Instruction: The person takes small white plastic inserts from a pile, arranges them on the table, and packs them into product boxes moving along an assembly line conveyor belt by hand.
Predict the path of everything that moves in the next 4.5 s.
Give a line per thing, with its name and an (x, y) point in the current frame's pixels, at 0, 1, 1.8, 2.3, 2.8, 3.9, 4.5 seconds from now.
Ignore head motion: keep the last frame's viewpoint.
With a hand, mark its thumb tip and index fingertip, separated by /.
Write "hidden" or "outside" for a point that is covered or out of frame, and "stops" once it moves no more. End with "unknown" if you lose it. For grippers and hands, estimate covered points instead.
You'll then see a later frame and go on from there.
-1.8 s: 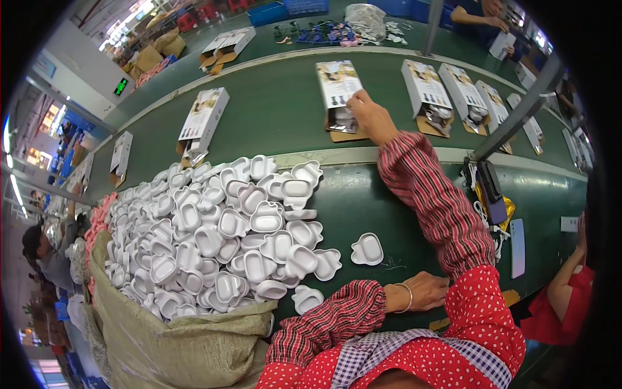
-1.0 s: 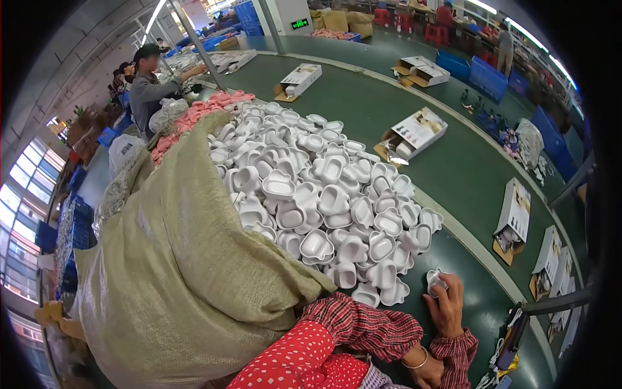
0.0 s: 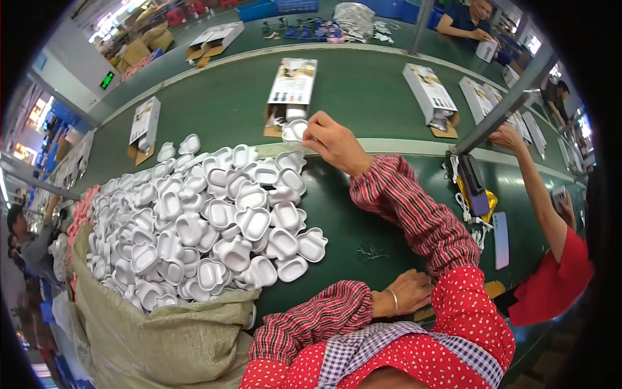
white plastic insert: hidden (295, 158) (285, 162) (302, 123) (296, 103) hidden hidden
white plastic insert: hidden hidden hidden hidden hidden (314, 159) (298, 182)
left hand: (428, 300)/(428, 293) (435, 285)/(432, 281) (422, 291)/(419, 285) (425, 294)/(434, 282) (425, 294)/(429, 285) (439, 273)/(431, 269) (420, 286)/(420, 280)
right hand: (307, 143)/(309, 139) (319, 157)/(312, 152) (304, 164)/(302, 160) (312, 134)/(316, 129) (295, 102)/(296, 93) (324, 168)/(308, 143) (300, 197)/(291, 167)

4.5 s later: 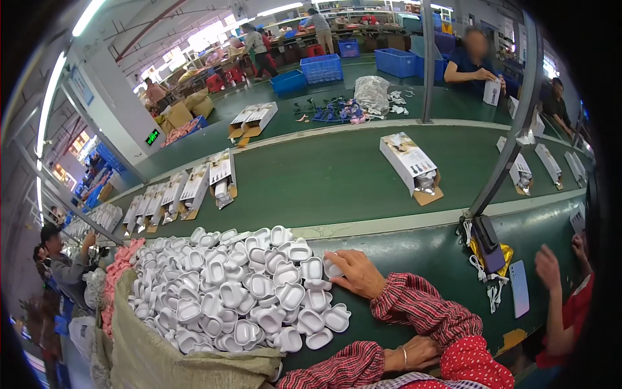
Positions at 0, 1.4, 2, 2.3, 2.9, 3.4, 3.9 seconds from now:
white plastic insert: (333, 267) (370, 219) (379, 218) (378, 208) (367, 165) hidden hidden
white plastic insert: hidden (379, 246) (379, 246) (379, 246) (379, 246) (357, 207) hidden
left hand: (435, 361)/(436, 355) (438, 361)/(437, 355) (448, 361)/(445, 354) (445, 360)/(445, 353) (455, 361)/(451, 355) (456, 352)/(450, 347) (453, 345)/(452, 338)
right hand: (334, 280)/(329, 255) (375, 229)/(379, 221) (386, 232)/(389, 227) (381, 220)/(383, 216) (364, 172)/(363, 165) (370, 218)/(371, 214) (349, 216)/(345, 202)

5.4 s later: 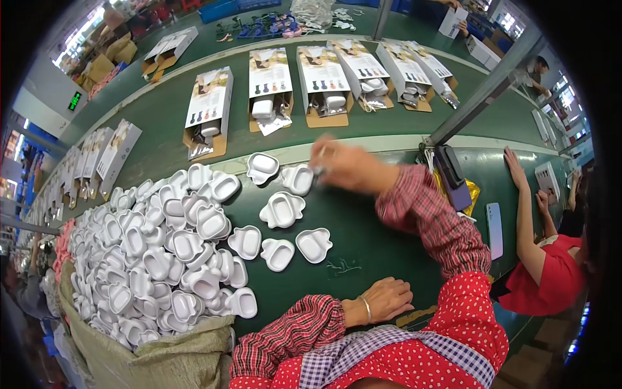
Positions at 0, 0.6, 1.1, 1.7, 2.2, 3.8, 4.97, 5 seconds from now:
white plastic insert: (297, 179) (334, 99) hidden hidden hidden hidden hidden hidden
white plastic insert: (262, 167) (262, 167) (228, 161) hidden hidden hidden hidden hidden
white plastic insert: (282, 209) (282, 209) (282, 209) (282, 209) (180, 222) hidden hidden hidden
white plastic insert: (277, 254) (277, 254) (277, 254) (277, 254) (277, 254) (277, 254) (130, 155) (133, 149)
right hand: (324, 183)/(313, 166) (337, 102)/(334, 94) (226, 172)/(219, 168) (197, 208)/(192, 199) (165, 239)/(160, 234) (120, 189)/(117, 183) (95, 249)/(91, 240) (94, 264)/(87, 254)

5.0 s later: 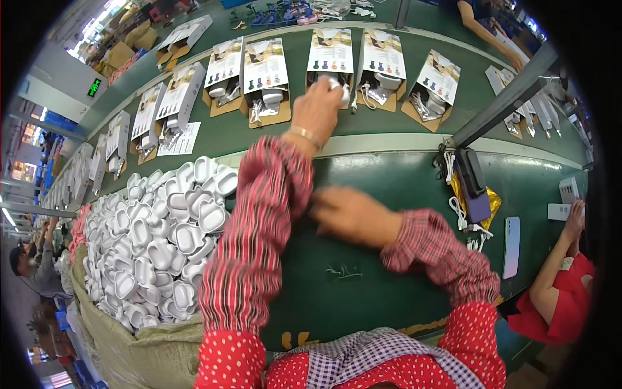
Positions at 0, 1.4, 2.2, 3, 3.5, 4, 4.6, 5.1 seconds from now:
white plastic insert: hidden (269, 140) (247, 135) (237, 137) (199, 109) hidden hidden hidden
white plastic insert: hidden (254, 215) (254, 215) (221, 227) (244, 132) (253, 85) hidden hidden
white plastic insert: hidden hidden (130, 207) (130, 207) (130, 207) (130, 207) (88, 216) (113, 198)
left hand: (333, 101)/(336, 99) (163, 214)/(155, 210) (219, 92)/(214, 82) (127, 246)/(131, 236) (136, 180)/(132, 174) (132, 132)/(131, 125) (79, 226)/(76, 215) (78, 242)/(74, 229)
right hand: (325, 231)/(317, 212) (283, 90)/(286, 86) (231, 133)/(238, 132) (225, 150)/(228, 146) (185, 124)/(192, 117) (143, 128)/(139, 120) (82, 229)/(79, 223) (93, 214)/(91, 211)

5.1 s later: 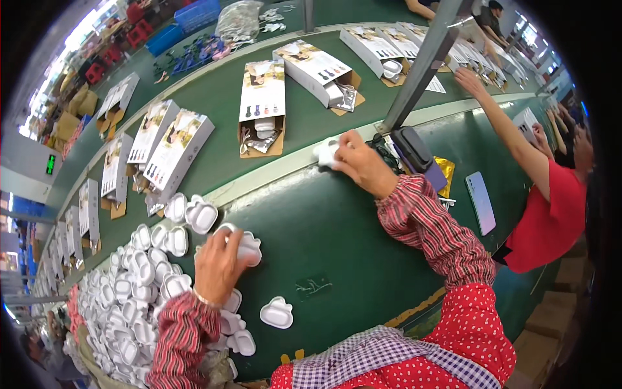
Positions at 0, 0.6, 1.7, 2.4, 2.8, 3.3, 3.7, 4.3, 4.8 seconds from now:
white plastic insert: (328, 154) (354, 88) hidden hidden hidden hidden hidden hidden hidden
white plastic insert: (245, 248) (267, 174) hidden hidden hidden hidden hidden hidden hidden
white plastic insert: hidden hidden (144, 191) (165, 170) (165, 170) hidden hidden hidden hidden
white plastic insert: hidden hidden (130, 282) (124, 176) (118, 179) hidden hidden hidden hidden
white plastic insert: hidden hidden (148, 265) (131, 280) (119, 263) (107, 243) hidden hidden hidden
left hand: (252, 259)/(239, 234) (248, 202)/(250, 190) (143, 291)/(131, 278) (133, 191)/(132, 186) (112, 188)/(108, 183) (91, 296)/(83, 287) (82, 293)/(81, 288) (67, 242)/(64, 239) (71, 313)/(64, 305)
right hand: (338, 165)/(341, 158) (324, 103)/(324, 91) (153, 191)/(156, 185) (140, 288)/(128, 274) (127, 292)/(123, 280) (103, 254)/(104, 247) (109, 170)/(107, 164) (86, 319)/(80, 311) (67, 296)/(66, 294)

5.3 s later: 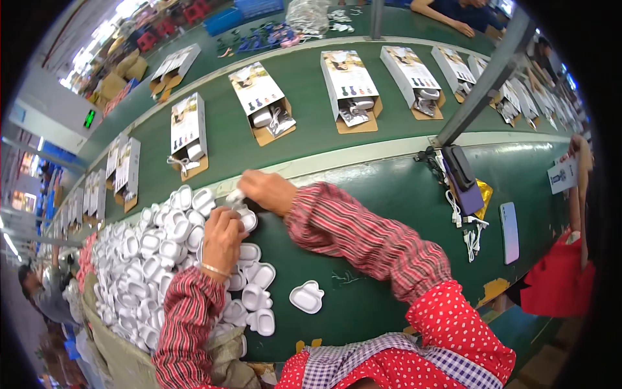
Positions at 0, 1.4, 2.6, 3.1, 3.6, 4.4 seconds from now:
white plastic insert: (235, 197) (130, 228) (187, 153) (124, 185) hidden hidden
white plastic insert: (246, 220) (139, 216) (123, 189) hidden hidden hidden
white plastic insert: hidden hidden hidden hidden (100, 252) (98, 209)
left hand: (244, 234)/(240, 228) (152, 236)/(150, 221) (128, 198)/(125, 197) (123, 173)/(123, 170) (107, 265)/(100, 257) (98, 210)/(94, 206)
right hand: (247, 193)/(245, 186) (153, 252)/(140, 241) (211, 154)/(215, 147) (128, 260)/(124, 255) (109, 238)/(107, 233) (105, 285)/(100, 274)

